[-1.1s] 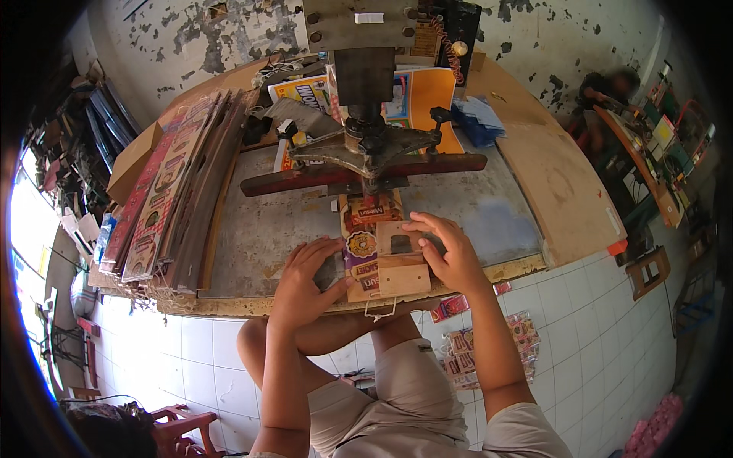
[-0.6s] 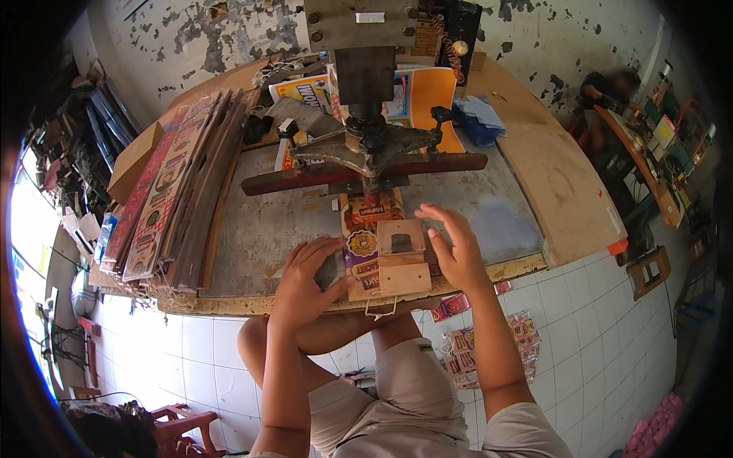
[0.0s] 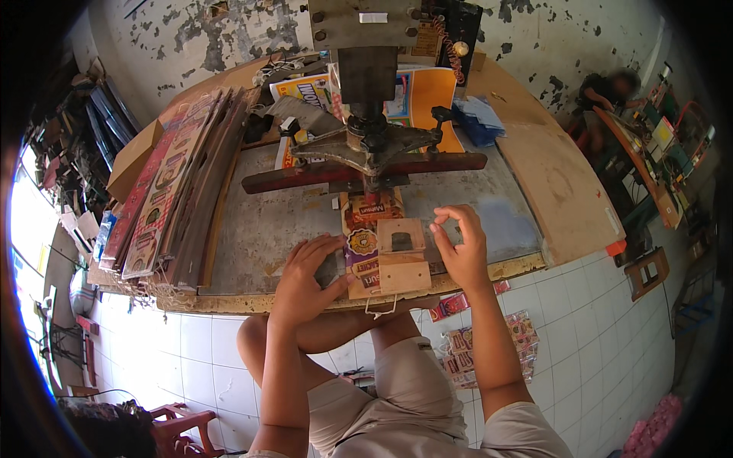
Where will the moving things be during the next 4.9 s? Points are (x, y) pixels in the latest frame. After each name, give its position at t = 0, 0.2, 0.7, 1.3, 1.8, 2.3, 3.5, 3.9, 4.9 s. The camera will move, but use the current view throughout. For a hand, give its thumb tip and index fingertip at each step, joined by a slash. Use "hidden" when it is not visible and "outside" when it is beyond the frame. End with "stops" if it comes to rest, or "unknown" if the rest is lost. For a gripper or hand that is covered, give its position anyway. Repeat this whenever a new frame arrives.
left hand: (351, 279)/(340, 243) (351, 278)/(340, 243) (350, 278)/(342, 242) (285, 266)/(290, 299) (331, 281)/(332, 317) (337, 278)/(335, 316) (306, 251)/(304, 259) (307, 251)/(305, 258) unknown
right hand: (435, 227)/(438, 212) (436, 228)/(438, 212) (439, 231)/(441, 213) (444, 226)/(447, 216) (443, 224)/(447, 218) (440, 224)/(445, 220) (454, 316)/(455, 311) (450, 319)/(455, 315) (455, 331)/(453, 328)

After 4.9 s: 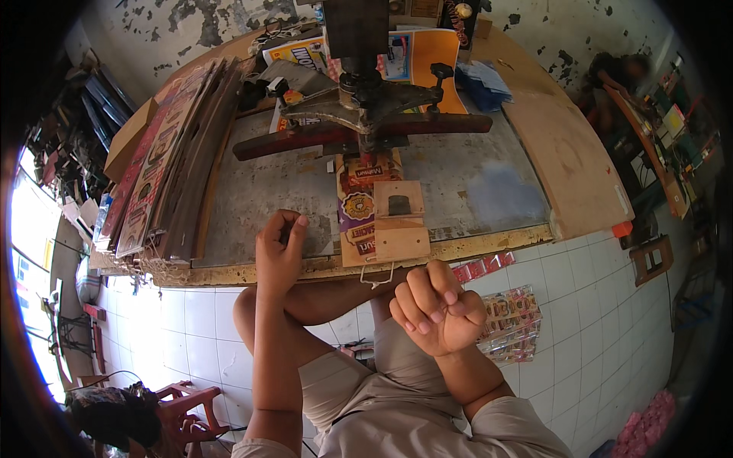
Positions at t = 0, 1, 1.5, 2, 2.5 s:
right hand: (455, 304)/(453, 301) (458, 306)/(452, 316) (464, 304)/(451, 326) (469, 299)/(454, 329) (466, 302)/(452, 322)

